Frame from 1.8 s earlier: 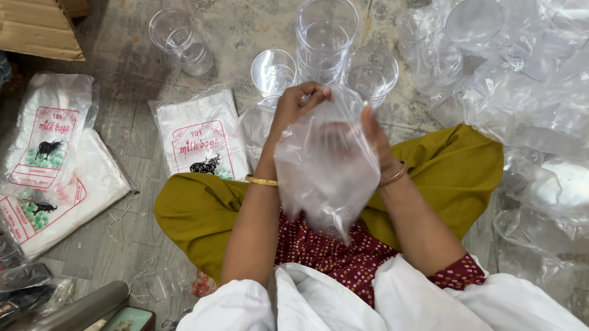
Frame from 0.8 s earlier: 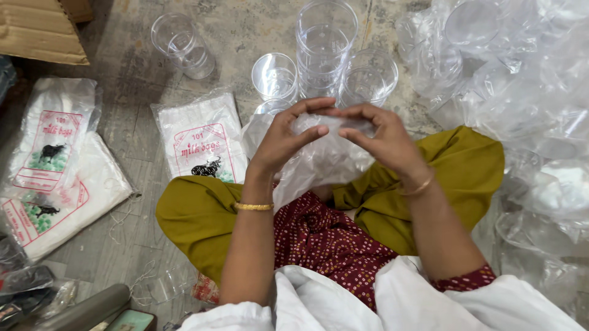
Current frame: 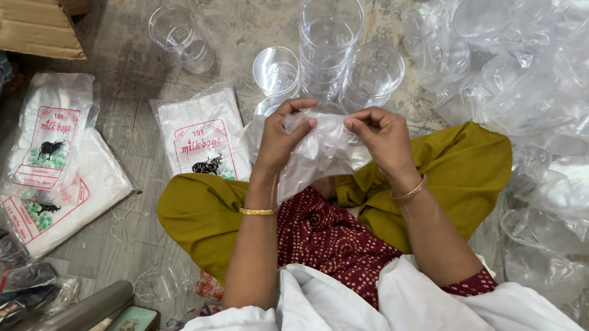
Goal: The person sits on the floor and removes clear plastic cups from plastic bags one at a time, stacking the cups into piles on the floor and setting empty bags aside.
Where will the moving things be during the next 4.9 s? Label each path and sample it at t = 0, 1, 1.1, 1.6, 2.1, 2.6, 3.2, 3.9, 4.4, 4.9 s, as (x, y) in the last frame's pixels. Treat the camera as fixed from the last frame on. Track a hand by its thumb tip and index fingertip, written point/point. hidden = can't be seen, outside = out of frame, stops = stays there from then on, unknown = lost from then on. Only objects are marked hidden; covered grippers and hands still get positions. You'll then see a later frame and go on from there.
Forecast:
bunch of clear plastic bags: (290, 154) (261, 132) (260, 129) (274, 132) (263, 135) (260, 131) (303, 148) (302, 156) (291, 165) (286, 160)
clear plastic bag: (327, 143) (333, 155) (339, 142) (370, 92) (325, 140) (328, 145) (530, 51) hidden hidden hidden
clear plastic cup: (375, 74) (375, 74) (375, 74) (349, 105) (329, 128) (329, 135) (531, 55) hidden hidden hidden
left hand: (318, 123)/(315, 104) (320, 131)/(311, 138) (330, 118)/(319, 125) (339, 79)/(335, 80) (298, 113)/(304, 113) (306, 115)/(310, 113) (299, 106)/(302, 99) (296, 107)/(309, 103) (297, 128)/(304, 139) (283, 129)/(281, 128)
right hand: (347, 123)/(347, 120) (415, 110)/(406, 115) (405, 82)/(405, 82) (411, 52)/(405, 51) (362, 107)/(355, 106) (366, 106)/(335, 111) (546, 72)/(518, 48) (319, 141)/(314, 112) (333, 119)/(329, 124) (386, 104)/(374, 103)

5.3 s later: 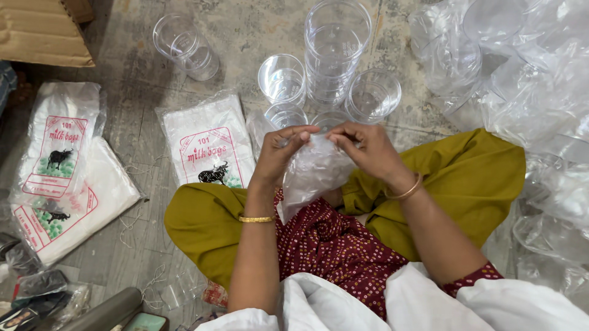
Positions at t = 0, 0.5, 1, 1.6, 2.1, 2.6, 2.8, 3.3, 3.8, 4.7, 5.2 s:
bunch of clear plastic bags: (299, 173) (275, 163) (269, 133) (269, 162) (265, 158) (254, 177) (258, 179) (277, 190) (257, 152) (224, 132) (197, 84)
clear plastic bag: (318, 165) (341, 147) (342, 102) (338, 158) (308, 199) (569, 71) (580, 78) hidden hidden hidden hidden
large clear plastic cup: (338, 33) (338, 33) (344, 90) (341, 151) (317, 194) (577, 65) outside hidden hidden hidden hidden
left hand: (306, 135)/(314, 130) (304, 99)/(295, 108) (307, 68)/(310, 76) (316, 122)/(313, 126) (325, 137)/(319, 136) (243, 147)/(244, 145) (242, 150)/(244, 149) (264, 148)/(284, 150) (269, 156)/(273, 152) (214, 130)/(212, 115) (171, 67)/(170, 52)
right hand: (334, 138)/(330, 134) (403, 86)/(397, 85) (379, 57)/(369, 57) (366, 123)/(358, 125) (354, 143)/(331, 153) (306, 126)/(277, 139) (271, 157)/(251, 175) (278, 182)/(269, 162) (321, 97)/(315, 53) (328, 66)/(332, 38) (320, 17)/outside

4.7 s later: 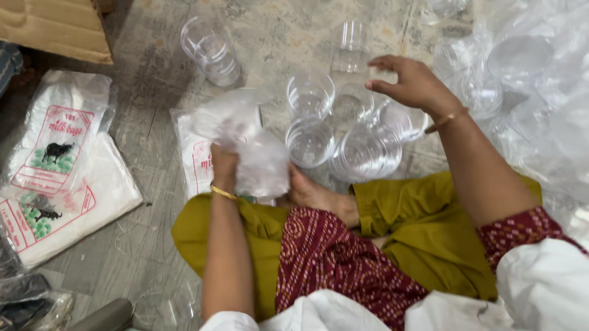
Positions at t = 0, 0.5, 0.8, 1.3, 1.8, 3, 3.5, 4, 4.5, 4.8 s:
stack of small clear cups: (211, 52) (207, 42) (256, 51) (324, 57) stops
bunch of clear plastic bags: (244, 143) (217, 90) (243, 99) (265, 69) (308, 148) (440, 195) (437, 197) (395, 233) (393, 235) (384, 234)
small clear plastic cup: (350, 48) (350, 48) (358, 102) stops
left hand: (234, 139)/(233, 124) (193, 70)/(194, 55) (233, 71)/(241, 69) (266, 83)/(268, 64) (293, 145)/(293, 128) (423, 199)/(432, 167) (424, 194)/(424, 162) (401, 199)/(397, 162) (399, 187)/(388, 180) (403, 207)/(399, 205)
right hand: (367, 89)/(371, 62) (359, 39)/(361, 17) (362, 73)/(355, 72) (358, 36)/(349, 35) (393, 43)/(391, 46) (512, 219)/outside (574, 190)/(581, 167) (450, 172)/(444, 168) (429, 191)/(426, 183) (459, 180)/(447, 172)

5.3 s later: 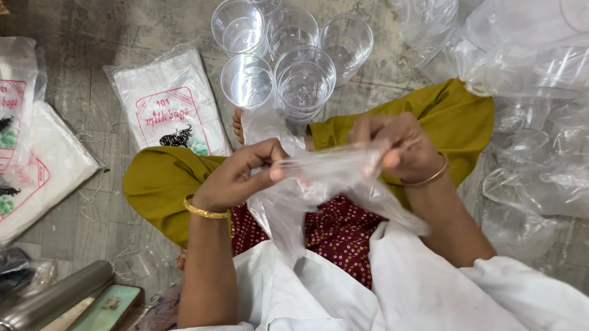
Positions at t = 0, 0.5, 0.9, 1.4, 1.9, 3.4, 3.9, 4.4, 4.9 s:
bunch of clear plastic bags: (271, 188) (256, 172) (276, 143) (289, 134) (292, 137) hidden hidden hidden (293, 142)
clear plastic cup: (305, 78) (305, 78) (305, 73) (311, 80) (322, 91) hidden hidden hidden hidden
clear plastic bag: (331, 179) (315, 180) (308, 85) (310, 86) (319, 97) hidden hidden hidden hidden
left hand: (274, 168)/(268, 175) (267, 181)/(261, 180) (258, 78)/(252, 78) (268, 70)/(276, 59) (282, 64)/(285, 74) (299, 116)/(290, 119) unknown
right hand: (383, 164)/(366, 169) (367, 139)/(354, 148) (336, 45)/(342, 50) (342, 50)/(339, 55) (346, 71)/(329, 63) outside unknown

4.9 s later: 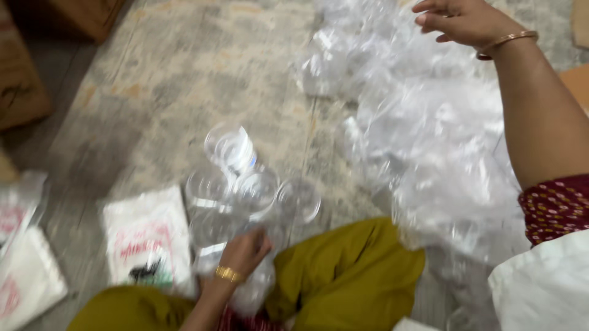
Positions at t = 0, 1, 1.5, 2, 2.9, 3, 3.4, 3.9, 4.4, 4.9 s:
bunch of clear plastic bags: (253, 285) (234, 301) (228, 320) outside (164, 296) (161, 289) (165, 264) (189, 226) (188, 239) (195, 246)
clear plastic bag: hidden (244, 283) (244, 290) (232, 310) outside outside (267, 276) (268, 238) (266, 245) (269, 261)
left hand: (271, 245)/(262, 243) (228, 275)/(224, 235) (223, 277)/(221, 262) (228, 290)/(242, 296) (174, 310)/(188, 314) (205, 314)/(210, 315) (237, 248)/(227, 248) (234, 224)/(243, 210) (235, 226)/(243, 213) (231, 240)/(236, 217)
right hand: (420, 28)/(413, 14) (254, 271)/(257, 263) (272, 268)/(270, 259) (265, 269)/(260, 267) outside (277, 323)/(280, 324) (297, 231)/(293, 229) (296, 218)/(298, 215) (298, 227)/(297, 222) (297, 229)/(297, 225)

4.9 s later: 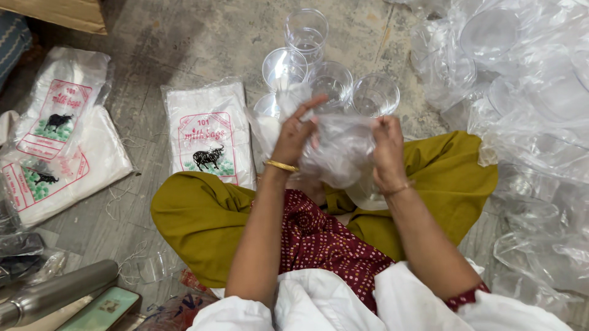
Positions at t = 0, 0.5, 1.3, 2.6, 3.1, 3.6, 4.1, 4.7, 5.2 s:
bunch of clear plastic bags: (276, 124) (267, 163) (268, 115) (259, 146) (261, 147) (261, 153) (283, 155) (287, 142) (288, 158)
clear plastic bag: (342, 152) (283, 136) (304, 212) hidden hidden hidden hidden hidden hidden
clear plastic cup: hidden (280, 123) (308, 216) hidden hidden hidden hidden hidden hidden
clear plastic cup: (333, 140) (333, 140) (333, 140) (333, 140) (338, 152) (314, 119) (316, 112) stops
left hand: (313, 121)/(318, 103) (248, 116)/(254, 112) (286, 115)/(285, 114) (291, 126)/(275, 122) (293, 129)/(282, 132) (264, 126)/(261, 128) (277, 116)/(290, 134) (274, 105)/(289, 120) (293, 126)/(300, 132)
right hand: (372, 126)/(372, 123) (304, 100)/(303, 98) (293, 151)/(277, 170) (344, 148)/(360, 114) (343, 154)/(345, 138) (311, 144)/(307, 126) (300, 149)/(299, 132) (303, 144)/(304, 128) (315, 129)/(310, 124)

